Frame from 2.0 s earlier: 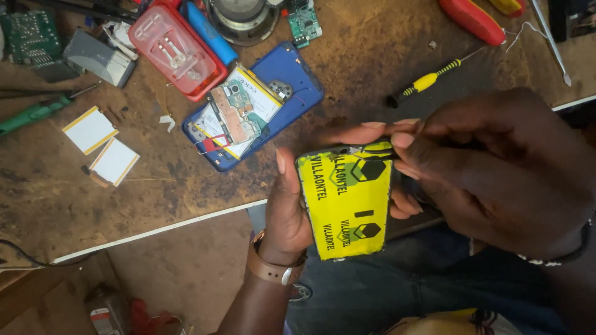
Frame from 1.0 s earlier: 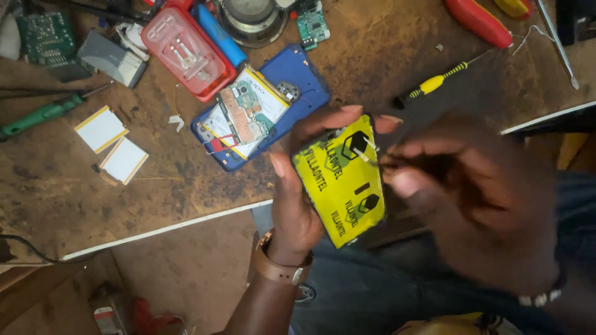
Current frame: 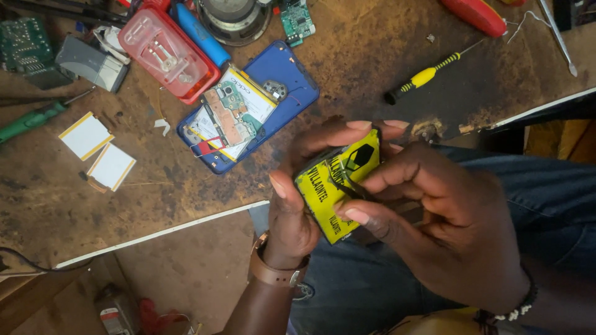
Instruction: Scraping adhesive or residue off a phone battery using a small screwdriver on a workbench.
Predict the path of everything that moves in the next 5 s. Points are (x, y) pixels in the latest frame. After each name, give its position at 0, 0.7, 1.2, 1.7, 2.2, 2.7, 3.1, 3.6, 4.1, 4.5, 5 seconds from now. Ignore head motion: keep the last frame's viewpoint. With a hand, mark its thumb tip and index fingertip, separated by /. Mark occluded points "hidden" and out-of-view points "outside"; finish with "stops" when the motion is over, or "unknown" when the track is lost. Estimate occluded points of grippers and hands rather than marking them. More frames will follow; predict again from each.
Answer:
phone body with yellow VILLAONTEL label: (335, 184) (345, 183) (346, 184) (342, 186) (343, 185) (343, 185) (344, 184) (354, 180) (355, 179) (354, 179) (329, 181)
black curved-tip tweezers: (361, 194) (365, 193) (370, 195) (367, 197) (365, 196) (366, 196) (366, 193) (373, 190) (376, 190) (377, 189) (417, 180)
left hand: (276, 177)/(359, 135) (288, 185)/(369, 138) (290, 181)/(368, 138) (287, 180)/(362, 138) (286, 184)/(366, 136) (287, 187)/(364, 137) (291, 189)/(369, 138) (311, 194)/(334, 86) (313, 190)/(338, 90) (311, 190)/(337, 92) (261, 172)/(312, 83)
right hand: (355, 212)/(366, 189) (355, 210)/(373, 196) (360, 206)/(379, 202) (365, 215)/(378, 197) (359, 214)/(374, 198) (361, 213)/(373, 196) (359, 211)/(374, 194) (361, 200)/(378, 198) (366, 201)/(378, 198) (369, 199)/(382, 196) (405, 194)/(435, 169)

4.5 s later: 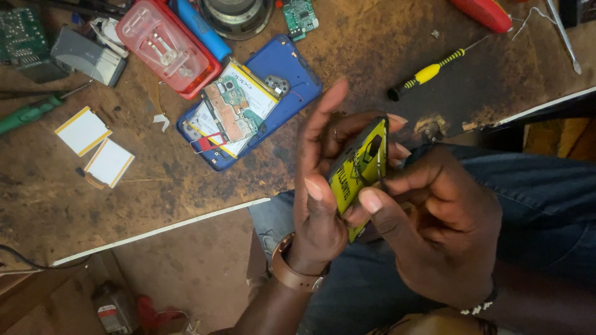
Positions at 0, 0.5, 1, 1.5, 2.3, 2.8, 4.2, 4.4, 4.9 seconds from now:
phone body with yellow VILLAONTEL label: (358, 177) (331, 179) (373, 188) (387, 176) (386, 194) (382, 199) (373, 183) (380, 180) (376, 198)
black curved-tip tweezers: (380, 187) (421, 178) (425, 193) (424, 202) (433, 202) (436, 206) (408, 179) (411, 172) (420, 182)
left hand: (314, 187)/(340, 88) (263, 169)/(315, 79) (340, 206)/(369, 106) (358, 212)/(378, 113) (354, 195)/(385, 124) (348, 195)/(385, 122) (353, 173)/(373, 104) (361, 176)/(375, 101) (356, 177)/(381, 103)
right hand: (372, 197)/(385, 194) (409, 192)/(439, 166) (387, 193)/(391, 160) (411, 220)/(389, 167) (412, 218)/(412, 165) (423, 216)/(415, 165) (410, 199)/(406, 154) (403, 193)/(406, 150) (391, 192)/(398, 161)

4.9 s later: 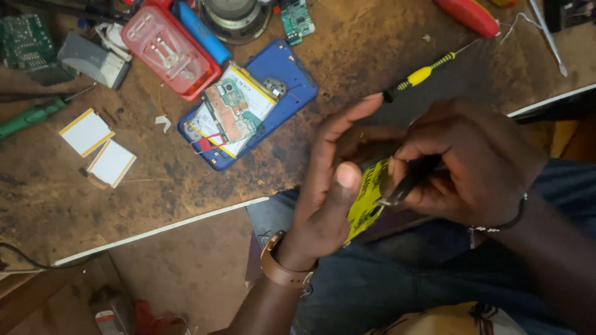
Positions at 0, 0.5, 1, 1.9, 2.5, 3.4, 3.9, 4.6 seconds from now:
phone body with yellow VILLAONTEL label: (370, 194) (372, 200) (374, 203) (372, 205) (366, 201) (367, 203) (368, 204) (367, 210)
black curved-tip tweezers: (413, 179) (429, 198) (436, 205) (462, 199) (414, 171) (450, 177) (474, 175) (430, 161)
left hand: (350, 172)/(374, 104) (348, 176)/(380, 105) (346, 175)/(382, 114) (339, 170)/(380, 122) (332, 163)/(373, 101) (340, 166)/(390, 133) (321, 159)/(390, 143) (315, 159)/(380, 150)
right hand: (385, 189)/(392, 159) (387, 192)/(403, 158) (406, 198)/(412, 161) (411, 180)/(414, 167) (392, 156)/(388, 141) (391, 161)/(409, 148) (405, 177)/(422, 149) (396, 184)/(413, 121)

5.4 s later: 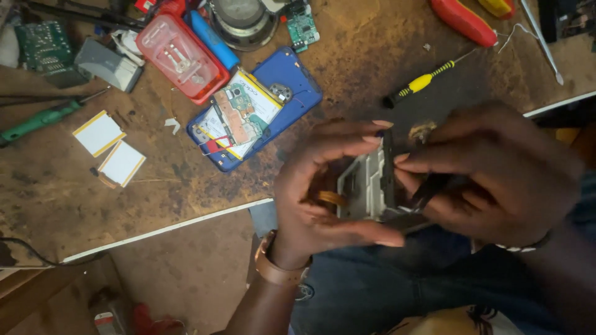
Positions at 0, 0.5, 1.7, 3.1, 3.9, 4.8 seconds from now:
phone body with yellow VILLAONTEL label: (371, 181) (370, 191) (359, 231) (339, 227) (357, 227) (359, 213)
black curved-tip tweezers: (426, 191) (428, 167) (493, 212) (513, 235) (457, 222) (422, 201)
left hand: (399, 243)/(369, 142) (417, 232)/(365, 154) (318, 190)/(396, 178) (284, 191)/(362, 175) (324, 206)/(373, 144) (342, 177)/(383, 143)
right hand: (406, 166)/(406, 154) (400, 177)/(396, 156) (402, 206)/(407, 187) (427, 257)/(488, 247) (386, 198)/(391, 160) (412, 196)/(400, 155)

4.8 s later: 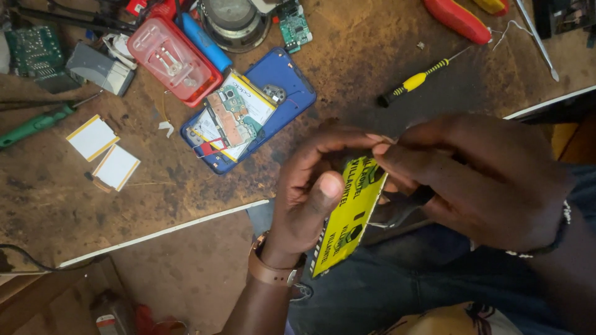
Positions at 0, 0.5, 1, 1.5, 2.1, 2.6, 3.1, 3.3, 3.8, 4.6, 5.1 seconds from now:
phone body with yellow VILLAONTEL label: (350, 214) (348, 215) (320, 220) (327, 223) (327, 224) (327, 224) (329, 225) (329, 226) (329, 227) stops
black curved-tip tweezers: (415, 201) (408, 191) (407, 174) (394, 178) (391, 178) (391, 178) (390, 181) (390, 183) stops
left hand: (332, 178)/(374, 143) (337, 174)/(374, 147) (264, 186)/(347, 157) (271, 191)/(356, 158) (272, 188)/(356, 160) (273, 188)/(356, 162) (271, 185)/(362, 162) (277, 187)/(361, 164) (275, 186)/(357, 167) (283, 191)/(369, 166) (288, 192)/(370, 167)
right hand: (406, 196)/(393, 155) (382, 184)/(388, 170) (408, 193)/(392, 157) (413, 211)/(392, 157) (406, 207)/(390, 158) (402, 203)/(391, 158) (402, 208)/(385, 159) (401, 213)/(386, 164) (404, 211)/(393, 169) (395, 206)/(394, 171) (403, 212)/(389, 172)

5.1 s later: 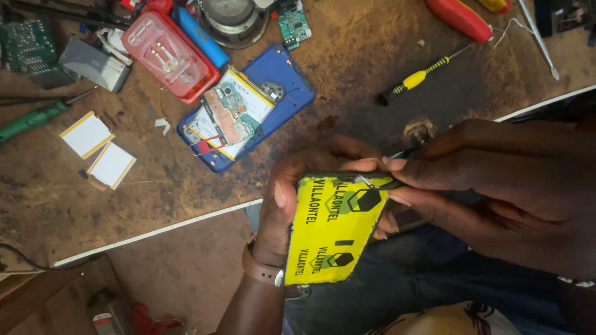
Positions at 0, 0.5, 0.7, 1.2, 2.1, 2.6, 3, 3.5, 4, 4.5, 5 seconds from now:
phone body with yellow VILLAONTEL label: (335, 228) (338, 230) (337, 229) (355, 223) (346, 217) (339, 179) (337, 181) (339, 182) (348, 181) stops
black curved-tip tweezers: (395, 184) (398, 183) (402, 185) (433, 156) (433, 121) (368, 177) (364, 186) (366, 185) (371, 184) (374, 185) (384, 178)
left hand: (289, 189)/(373, 164) (290, 187)/(367, 170) (289, 189)/(366, 171) (316, 223)/(357, 162) (299, 187)/(367, 154) (292, 179)/(357, 122) (284, 185)/(364, 132) (290, 192)/(364, 134) (308, 191)/(368, 136) (322, 189)/(370, 133) (306, 184)/(366, 132)
right hand: (405, 210)/(393, 169) (415, 214)/(393, 166) (414, 211)/(395, 163) (379, 192)/(377, 175) (397, 167)/(389, 112) (367, 188)/(349, 178) (360, 203)/(348, 199) (359, 201)/(354, 199) (357, 193)/(367, 201) (359, 190)/(370, 194) (369, 186)/(362, 187)

